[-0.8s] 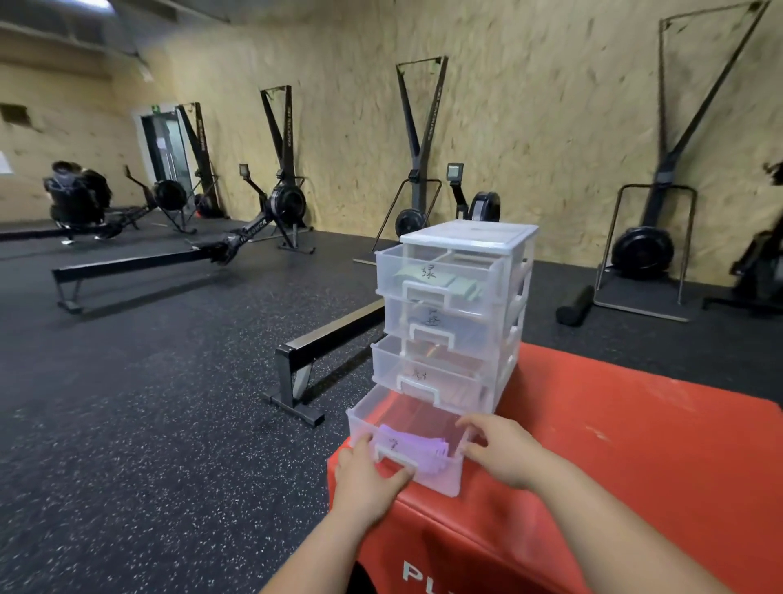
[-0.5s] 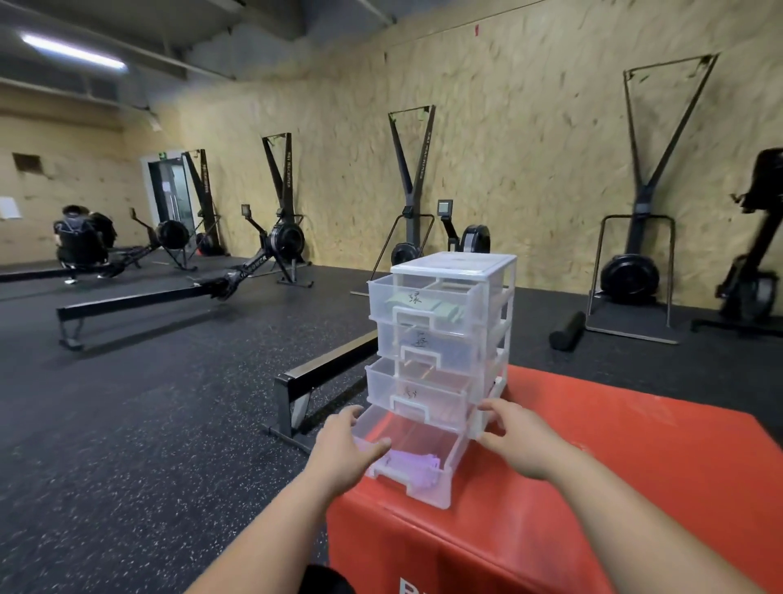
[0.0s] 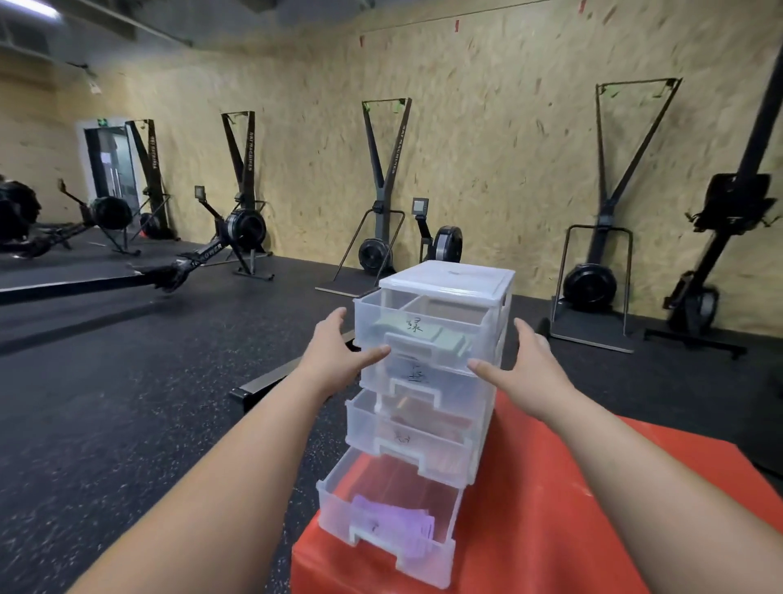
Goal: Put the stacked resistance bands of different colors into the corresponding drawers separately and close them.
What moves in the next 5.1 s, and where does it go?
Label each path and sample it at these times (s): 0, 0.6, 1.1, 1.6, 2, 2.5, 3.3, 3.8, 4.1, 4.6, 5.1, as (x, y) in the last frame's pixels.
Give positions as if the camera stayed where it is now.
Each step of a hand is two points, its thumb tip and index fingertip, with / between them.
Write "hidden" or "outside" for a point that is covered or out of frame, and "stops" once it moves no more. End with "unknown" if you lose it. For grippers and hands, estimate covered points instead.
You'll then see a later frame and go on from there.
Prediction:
clear drawer with green bands: (422, 329) (422, 325) (439, 317) stops
clear drawer with blue bands: (422, 381) (422, 381) (422, 381) (422, 381) (424, 374) (432, 363) stops
clear drawer with pink bands: (412, 436) (412, 436) (412, 436) (412, 436) (412, 436) (412, 436) (418, 422) (428, 408) stops
clear drawer with purple bands: (391, 514) (391, 514) (391, 514) (391, 514) (391, 514) (391, 514) (391, 514) (391, 514) (391, 514) (401, 497) (424, 456)
left hand: (390, 348)/(344, 307) (389, 330)/(397, 299) (408, 312)/(390, 304) (395, 328)/(371, 299) (394, 360)/(384, 325) (405, 346)/(389, 334) (386, 411)/(366, 377) (399, 394)/(383, 386) (378, 419)/(361, 401) (356, 489)/(341, 446) (391, 433)/(371, 407)
right hand: (469, 360)/(516, 315) (453, 345)/(477, 302) (471, 327)/(493, 313) (467, 341)/(494, 320) (456, 393)/(488, 347) (464, 373)/(488, 353) (452, 449)/(481, 402) (468, 422)/(485, 400) (450, 473)/(474, 435) (441, 539)/(476, 476) (459, 463)/(482, 439)

